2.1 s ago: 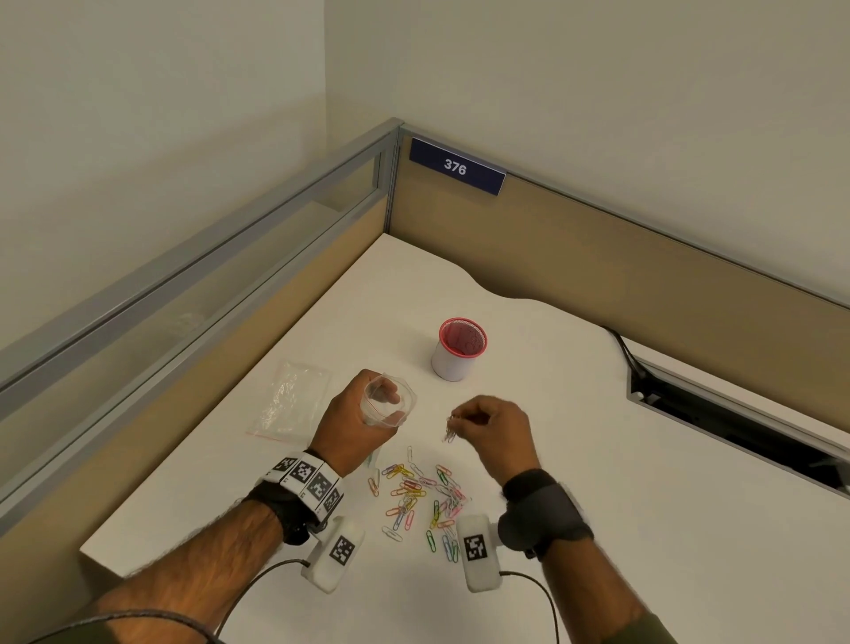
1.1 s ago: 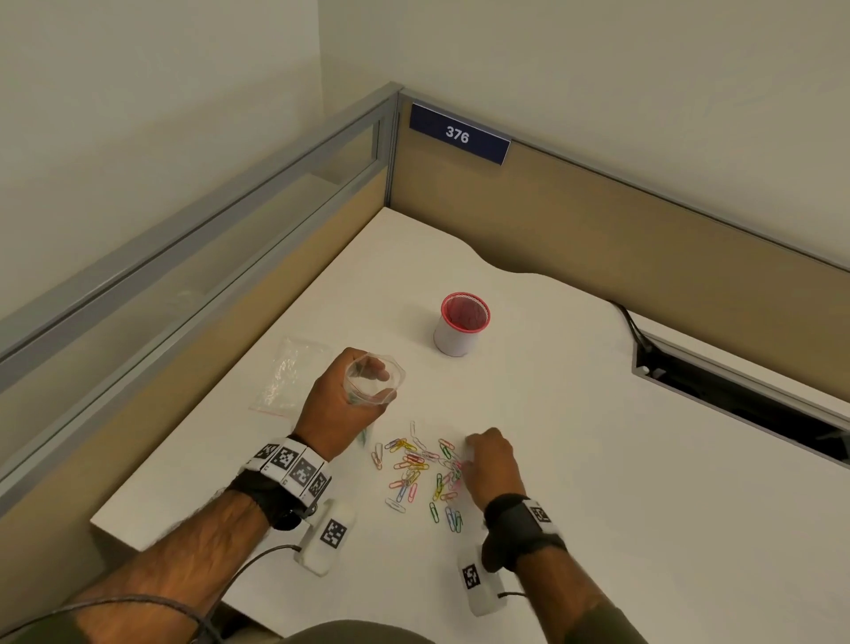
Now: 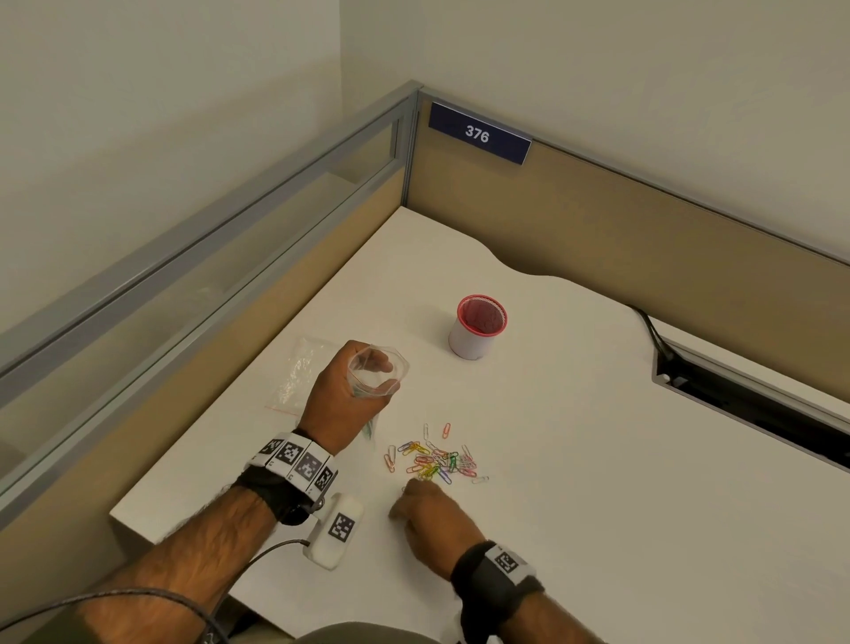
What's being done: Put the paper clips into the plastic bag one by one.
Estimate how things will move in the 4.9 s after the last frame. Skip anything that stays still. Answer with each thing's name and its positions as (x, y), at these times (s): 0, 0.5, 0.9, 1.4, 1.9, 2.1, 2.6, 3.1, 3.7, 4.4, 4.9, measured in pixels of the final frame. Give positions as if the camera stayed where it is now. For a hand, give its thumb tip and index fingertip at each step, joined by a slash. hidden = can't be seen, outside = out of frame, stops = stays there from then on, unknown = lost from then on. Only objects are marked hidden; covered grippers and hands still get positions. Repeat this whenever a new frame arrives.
clear plastic zip bag: (376, 377) (380, 374) (377, 380) (383, 379) (385, 382) (388, 382) (408, 389) (401, 388) (398, 387) (400, 386) (410, 384)
bunch of colored paper clips: (434, 461) (434, 461) (434, 461) (423, 452) (420, 454) (431, 458) (431, 458) (431, 458) (427, 455) (449, 470) (449, 470)
left hand: (397, 387)/(382, 364) (402, 383)/(388, 361) (396, 387)/(383, 365) (401, 388)/(388, 362) (404, 391)/(391, 365) (407, 393)/(394, 367) (428, 397)/(416, 373) (417, 400)/(405, 375) (416, 399)/(404, 375) (418, 398)/(406, 375) (429, 396)/(418, 372)
right hand: (413, 511)/(391, 506) (452, 518)/(436, 522) (502, 462)/(491, 453) (457, 445)/(460, 427) (443, 449)/(446, 449) (466, 440)/(460, 443) (436, 355)/(429, 352) (465, 409)/(465, 396) (432, 464)/(427, 441) (464, 426)/(455, 424) (446, 355)/(433, 348)

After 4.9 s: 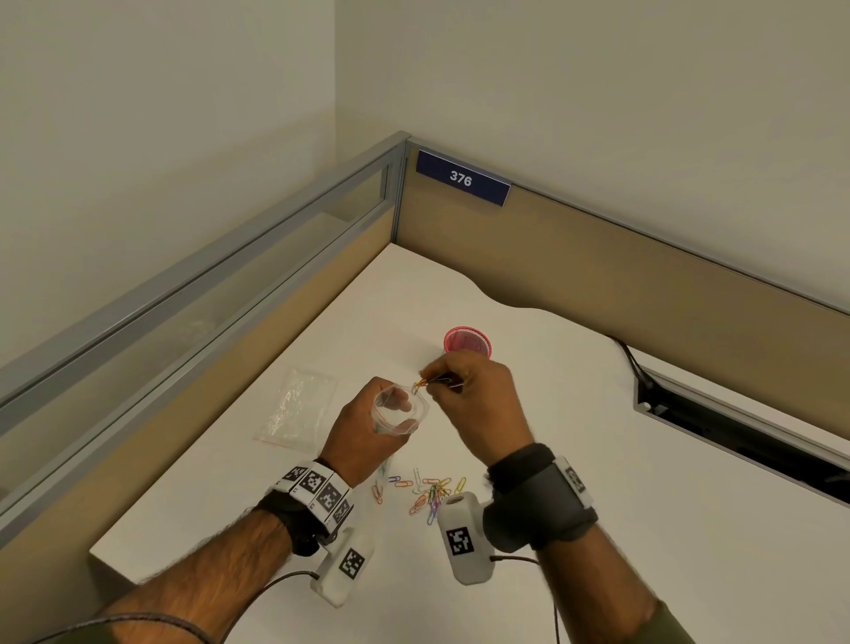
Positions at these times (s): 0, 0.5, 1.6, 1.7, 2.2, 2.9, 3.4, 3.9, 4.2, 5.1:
clear plastic zip bag: (397, 413) (393, 414) (379, 407) (381, 408) (378, 405) (377, 408) (388, 409) stops
bunch of colored paper clips: (429, 493) (429, 493) (429, 493) (429, 493) (424, 499) (416, 504) (421, 500) (421, 500) (421, 500) (425, 507)
left hand: (416, 425)/(404, 402) (411, 425)/(399, 402) (396, 417)/(383, 394) (399, 417)/(386, 394) (395, 415)/(382, 391) (396, 418)/(382, 395) (406, 420)/(393, 397) (420, 416)/(405, 402) (408, 426)/(397, 401) (404, 424)/(392, 400)
right hand: (430, 384)/(418, 377) (439, 376)/(424, 375) (489, 480)/(479, 468) (488, 486)/(477, 475) (435, 490)/(431, 483) (428, 484)/(430, 484) (458, 427)/(454, 425) (395, 390)/(390, 386) (454, 388)/(443, 381) (447, 527)/(442, 499)

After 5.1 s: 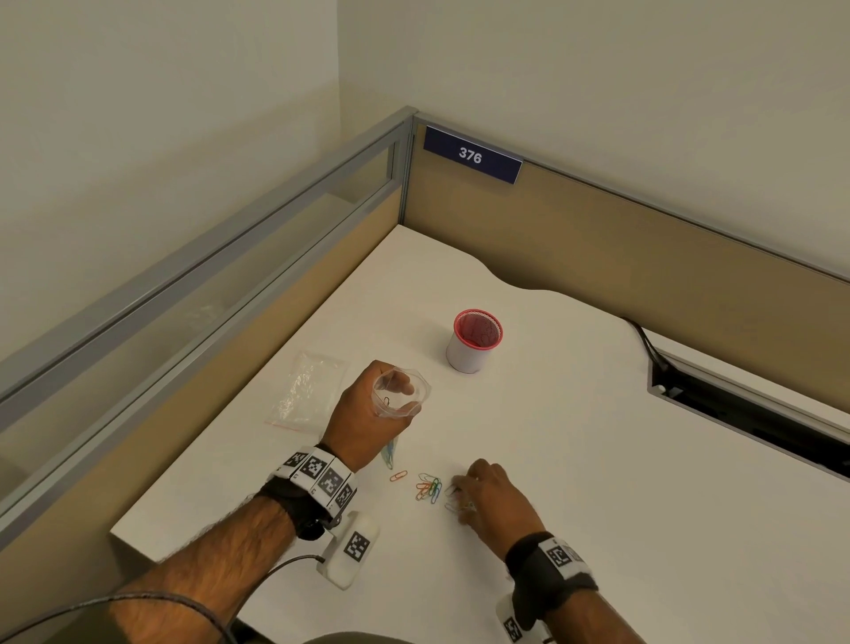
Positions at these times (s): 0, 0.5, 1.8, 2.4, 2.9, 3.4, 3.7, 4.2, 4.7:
right hand: (458, 509)/(454, 482) (467, 464)/(462, 468) (438, 407)/(431, 406) (448, 472)/(443, 477) (453, 490)/(450, 488) (468, 471)/(452, 456) (454, 494)/(440, 479) (453, 468)/(452, 467) (469, 391)/(468, 388)

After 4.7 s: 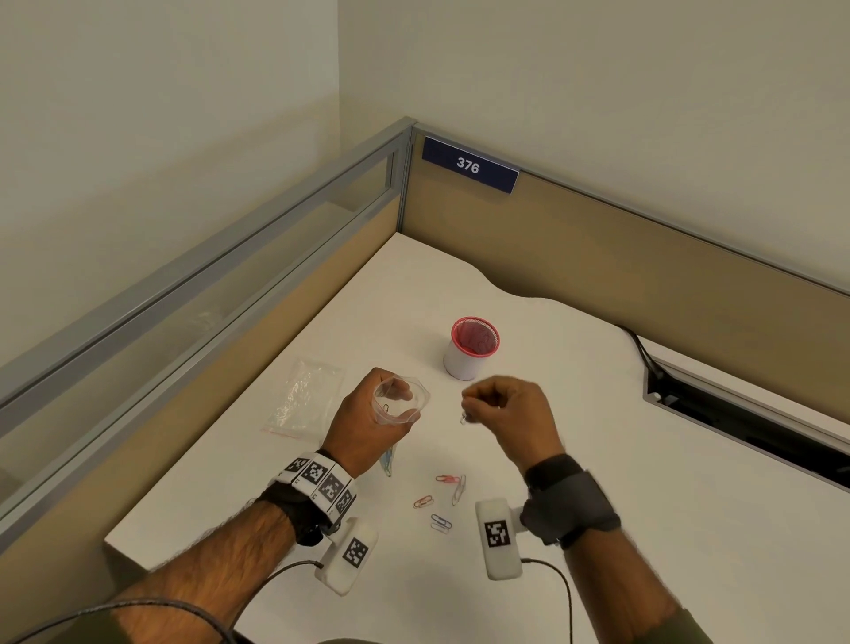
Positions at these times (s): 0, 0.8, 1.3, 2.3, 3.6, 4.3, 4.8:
bunch of colored paper clips: (446, 494) (446, 494) (423, 498) (430, 511) (451, 524) (451, 524) (442, 520)
right hand: (466, 398)/(465, 395) (469, 421)/(462, 414) (439, 477)/(432, 473) (446, 508)/(441, 509) (463, 477)/(456, 477) (453, 374)/(445, 368) (444, 517)/(443, 499)

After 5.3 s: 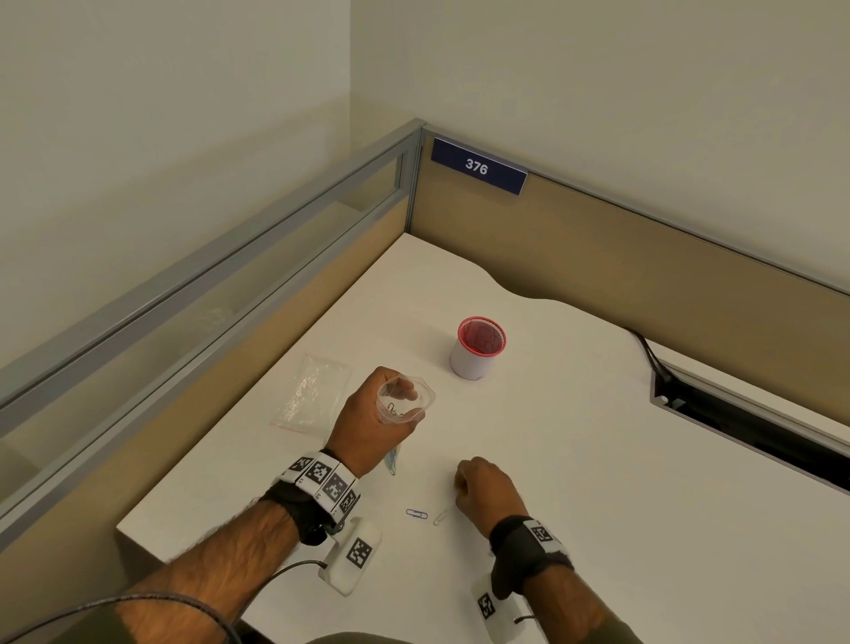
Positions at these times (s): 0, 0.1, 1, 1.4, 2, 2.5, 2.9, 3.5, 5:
bunch of colored paper clips: (440, 517) (440, 517) (440, 517) (457, 511) (475, 505) (451, 520) (445, 505) (466, 518) (461, 511)
right hand: (464, 484)/(458, 488) (474, 473)/(466, 471) (450, 386)/(444, 384) (416, 502)/(406, 491) (496, 493)/(483, 482) (449, 523)/(449, 512) (453, 500)/(450, 500) (469, 463)/(473, 465) (465, 509)/(469, 513)

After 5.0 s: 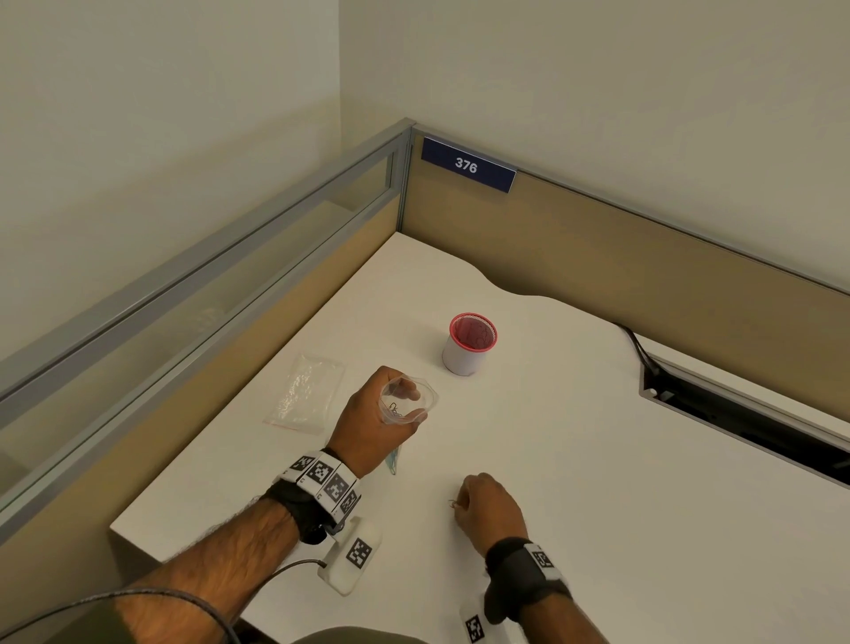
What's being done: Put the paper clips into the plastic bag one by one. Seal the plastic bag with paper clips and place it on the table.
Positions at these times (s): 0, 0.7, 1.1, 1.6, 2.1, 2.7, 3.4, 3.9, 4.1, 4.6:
clear plastic zip bag: (406, 405) (407, 404) (407, 405) (411, 405) (415, 415) (417, 430) (412, 425) (427, 417) (427, 415) (435, 414)
bunch of colored paper clips: (454, 503) (450, 504) hidden hidden hidden hidden (405, 440) (430, 433) (431, 430) (439, 429)
left hand: (423, 414)/(409, 390) (422, 413)/(409, 388) (422, 414)/(409, 389) (429, 414)/(415, 390) (439, 425)/(428, 396) (430, 444)/(413, 404) (398, 399)/(414, 399) (399, 393)/(406, 393) (397, 387)/(406, 388) (421, 398)/(414, 382)
right hand: (458, 502)/(462, 506) (453, 508)/(458, 499) (465, 498)/(458, 499) (456, 391)/(449, 385) (424, 393)/(427, 382) (446, 402)/(448, 404) (449, 415)/(454, 395) (467, 401)/(465, 401) stops

